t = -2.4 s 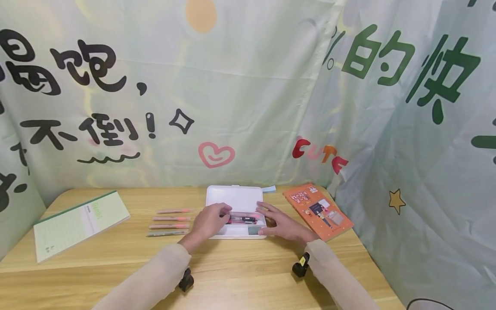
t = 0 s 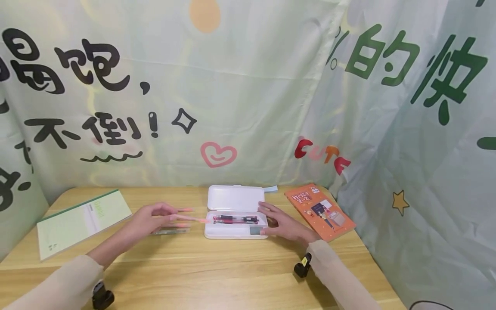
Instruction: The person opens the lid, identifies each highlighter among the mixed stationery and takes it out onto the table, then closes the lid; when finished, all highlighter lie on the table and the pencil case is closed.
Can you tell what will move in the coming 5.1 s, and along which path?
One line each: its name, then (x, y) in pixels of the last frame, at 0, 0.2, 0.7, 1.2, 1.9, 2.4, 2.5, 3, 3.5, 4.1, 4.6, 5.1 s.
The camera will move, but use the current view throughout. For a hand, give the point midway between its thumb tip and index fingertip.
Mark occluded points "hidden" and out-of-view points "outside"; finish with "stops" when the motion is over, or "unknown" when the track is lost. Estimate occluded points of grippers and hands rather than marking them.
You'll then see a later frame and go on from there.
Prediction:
orange highlighter: (188, 219) (178, 225) (170, 240) (168, 245) (165, 247) (166, 248) (166, 248) (172, 253) stops
left hand: (182, 216) (170, 224) (155, 240) (153, 246) (154, 247) (155, 246) (155, 245) (181, 223) (212, 209) (220, 212) (219, 210) (217, 207)

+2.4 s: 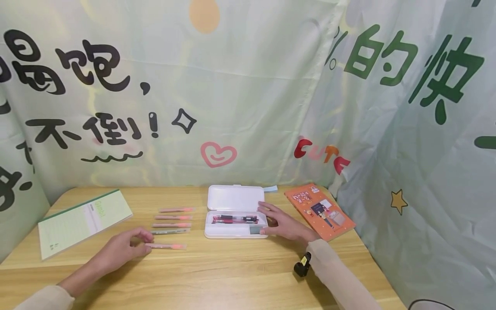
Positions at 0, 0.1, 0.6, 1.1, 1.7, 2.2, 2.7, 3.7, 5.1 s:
left hand: (155, 246) (156, 245) (181, 223) (212, 208) (220, 211) (219, 209) (217, 207) (214, 203) (217, 223)

